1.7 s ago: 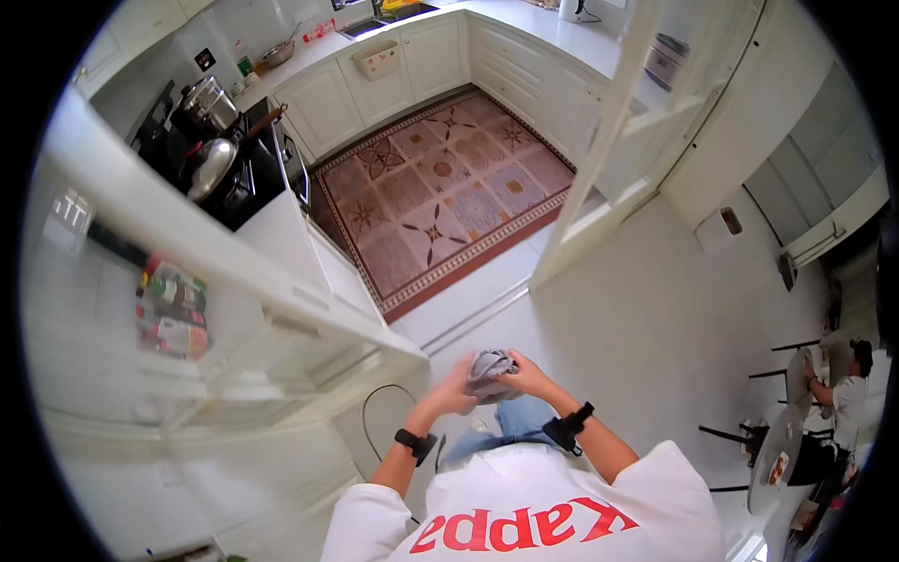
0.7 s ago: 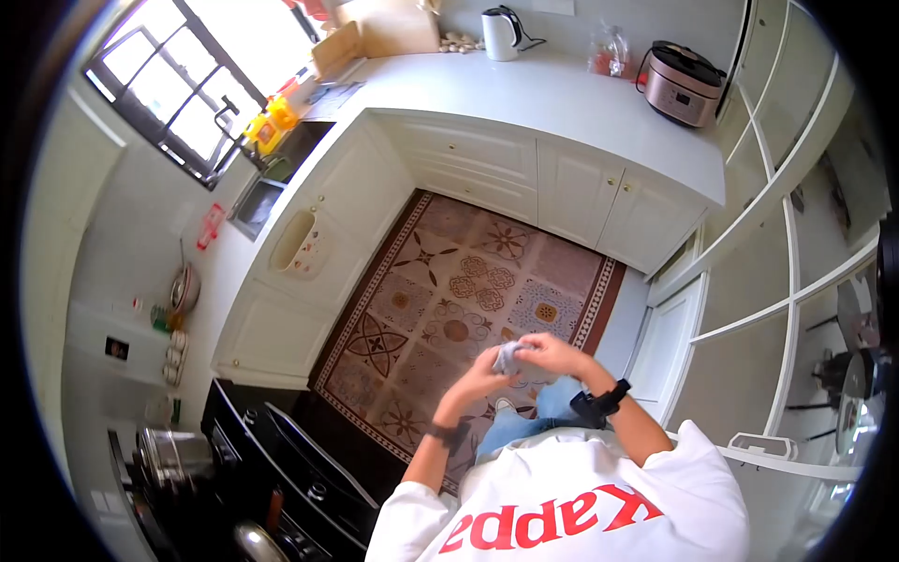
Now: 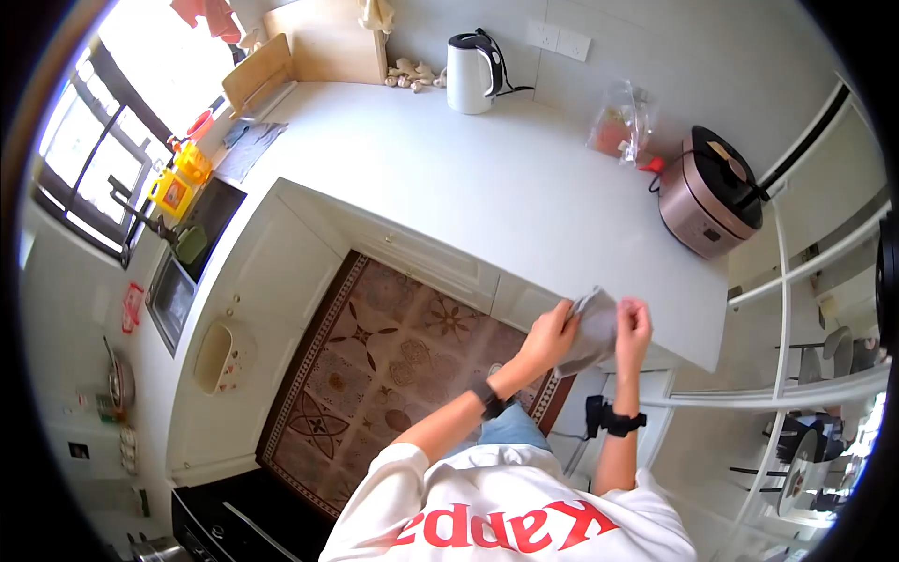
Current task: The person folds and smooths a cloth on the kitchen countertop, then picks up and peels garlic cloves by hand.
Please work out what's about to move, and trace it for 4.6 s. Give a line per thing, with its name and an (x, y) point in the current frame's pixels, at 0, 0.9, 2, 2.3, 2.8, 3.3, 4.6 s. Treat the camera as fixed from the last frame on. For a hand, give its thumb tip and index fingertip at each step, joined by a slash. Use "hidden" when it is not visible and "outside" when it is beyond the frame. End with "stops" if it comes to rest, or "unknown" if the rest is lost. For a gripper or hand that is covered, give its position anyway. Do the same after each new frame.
gray wiping cloth: (590, 330) (351, 177) (327, 123) (330, 146) (456, 196) (505, 237) (304, 162)
left hand: (577, 316)/(569, 313) (356, 179)/(355, 167) (335, 123)/(335, 117) (339, 147)/(338, 139) (467, 212)/(472, 197) (508, 255)/(514, 239) (306, 167)/(305, 159)
right hand: (617, 307)/(623, 302) (350, 199)/(359, 175) (319, 133)/(328, 114) (323, 160)/(331, 137) (444, 214)/(465, 188) (486, 267)/(511, 236) (299, 187)/(304, 161)

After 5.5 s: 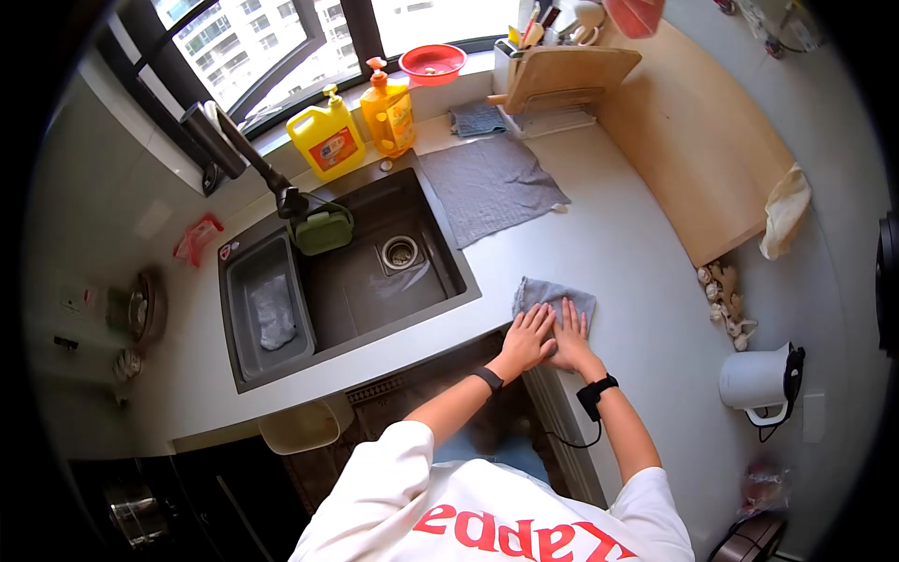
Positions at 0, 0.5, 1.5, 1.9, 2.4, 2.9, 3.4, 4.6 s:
gray wiping cloth: (553, 312) (459, 312) (347, 366) (285, 390) (242, 406) (210, 405) (189, 413) (162, 397)
left hand: (552, 342)/(552, 310) (442, 356)/(448, 325) (352, 387)/(337, 373) (283, 403)/(275, 390) (241, 419)/(232, 407) (215, 420)/(204, 402) (195, 429)/(183, 412) (177, 422)/(161, 396)
right hand: (542, 359)/(552, 307) (487, 335)/(452, 308) (363, 378)/(337, 364) (294, 405)/(278, 387) (250, 423)/(235, 403) (213, 416)/(200, 398) (192, 422)/(182, 407) (162, 416)/(156, 393)

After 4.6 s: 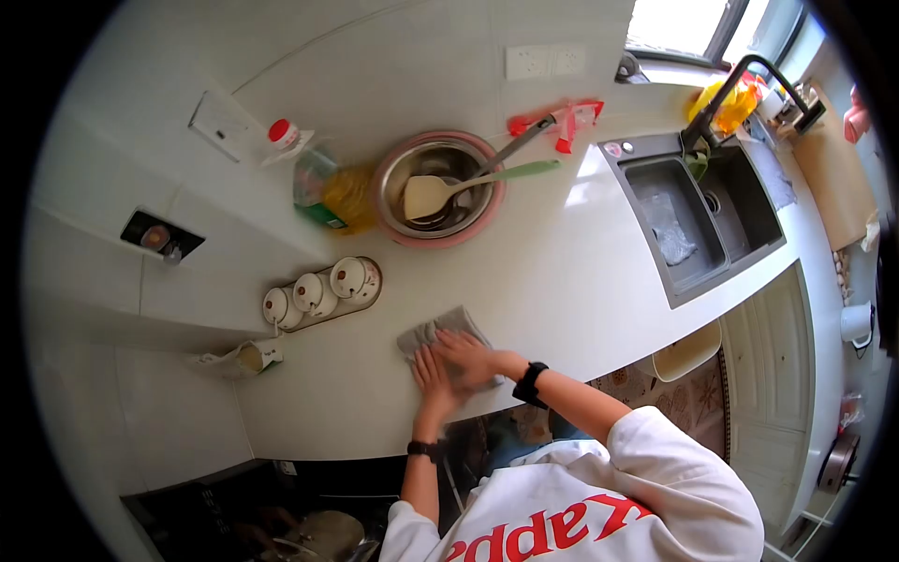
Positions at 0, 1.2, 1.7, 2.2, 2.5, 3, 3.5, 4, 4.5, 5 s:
gray wiping cloth: (445, 350) (613, 342) (426, 388) (402, 427) (347, 441) (287, 431) (261, 427) (262, 429) (321, 431) (391, 371)
left hand: (473, 392)/(431, 350) (589, 385)/(607, 350) (450, 425)/(428, 402) (452, 439)/(418, 439) (400, 435)/(368, 447) (323, 426)/(299, 443) (292, 415)/(273, 432) (286, 421)/(270, 432) (366, 431)/(334, 441) (442, 401)/(397, 381)
right hand: (457, 385)/(435, 343) (591, 355)/(616, 325) (419, 417)/(410, 378) (413, 450)/(387, 430) (356, 468)/(331, 455) (293, 455)/(274, 440) (264, 449)/(248, 436) (264, 445)/(249, 430) (327, 450)/(307, 434) (388, 390)/(372, 369)

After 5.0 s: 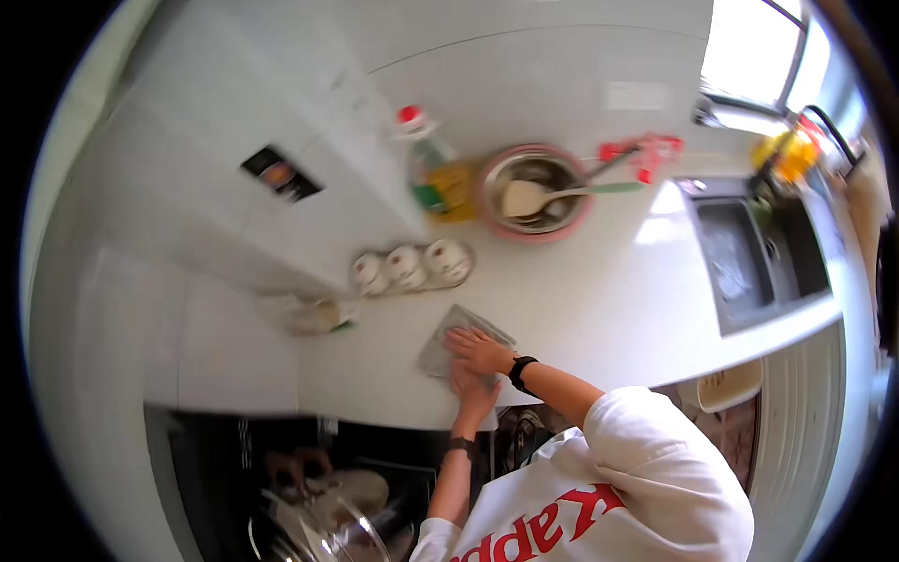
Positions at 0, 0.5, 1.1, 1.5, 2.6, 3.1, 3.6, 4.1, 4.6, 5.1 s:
gray wiping cloth: (465, 347) (631, 308) (624, 221) (617, 189) (692, 193) (691, 195) (679, 274) (633, 366) (663, 360) (720, 347)
left hand: (505, 383)/(467, 358) (630, 362)/(625, 315) (643, 269)/(621, 229) unknown
right hand: (458, 363)/(447, 341) (626, 317)/(633, 294) (618, 229)/(619, 211) (604, 195)/(607, 175) (689, 192)/(695, 181) (688, 196)/(692, 181) (663, 278)/(671, 253) (656, 346)/(669, 332) (689, 339)/(694, 333) (719, 369)/(736, 374)

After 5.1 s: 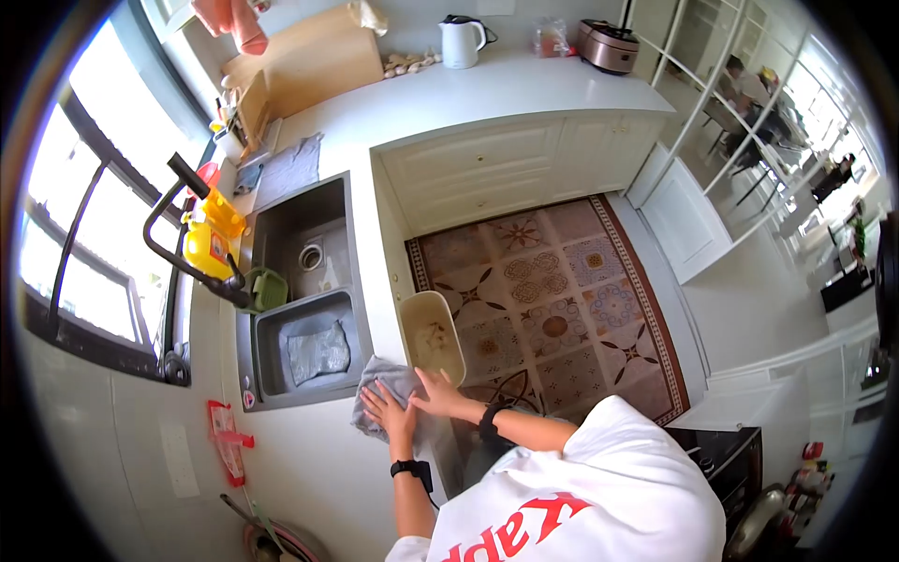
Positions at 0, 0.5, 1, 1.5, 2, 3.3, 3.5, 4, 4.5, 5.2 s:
gray wiping cloth: (389, 399) (404, 405) (546, 262) (551, 163) (487, 84) (396, 97) (364, 111) (362, 138) (450, 86) (545, 97)
left hand: (413, 394)/(376, 381) (409, 403)/(383, 389) (520, 267)/(518, 266) (536, 157)/(520, 153) (479, 84)/(464, 75) (399, 93)/(390, 88) (365, 109)/(354, 106) (374, 141)/(355, 141) (458, 94)/(445, 85) (551, 94)/(548, 90)
right hand: (411, 400)/(417, 367) (424, 403)/(420, 384) (551, 230)/(535, 235) (562, 151)/(559, 144) (500, 86)/(501, 74) (400, 97)/(393, 90) (364, 111)/(354, 105) (364, 138)/(349, 135) (455, 86)/(451, 77) (553, 95)/(559, 94)

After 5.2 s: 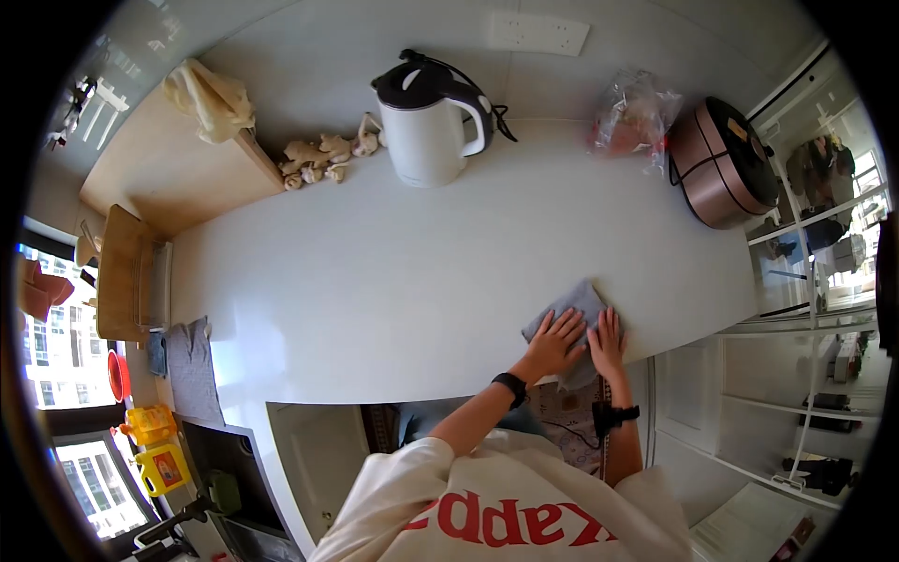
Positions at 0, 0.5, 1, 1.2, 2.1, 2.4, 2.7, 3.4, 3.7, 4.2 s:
gray wiping cloth: (572, 332) (309, 312) (257, 349) (250, 312) (207, 246) (207, 247) (218, 263) (270, 321) (321, 326) (577, 304)
left hand: (581, 349)/(583, 321) (301, 326)/(298, 306) (262, 363)/(248, 346) (255, 323)/(243, 307) (208, 253)/(200, 244) (211, 252)/(202, 244) (228, 269)/(217, 261) (296, 355)/(277, 335) (360, 376)/(334, 346) (568, 355)/(573, 319)
right hand: (588, 331)/(602, 311) (305, 313)/(296, 294) (266, 364)/(251, 346) (268, 334)/(255, 314) (217, 262)/(209, 240) (216, 262)/(206, 240) (230, 274)/(218, 256) (257, 342)/(249, 319) (310, 351)/(300, 326) (561, 312)/(578, 284)

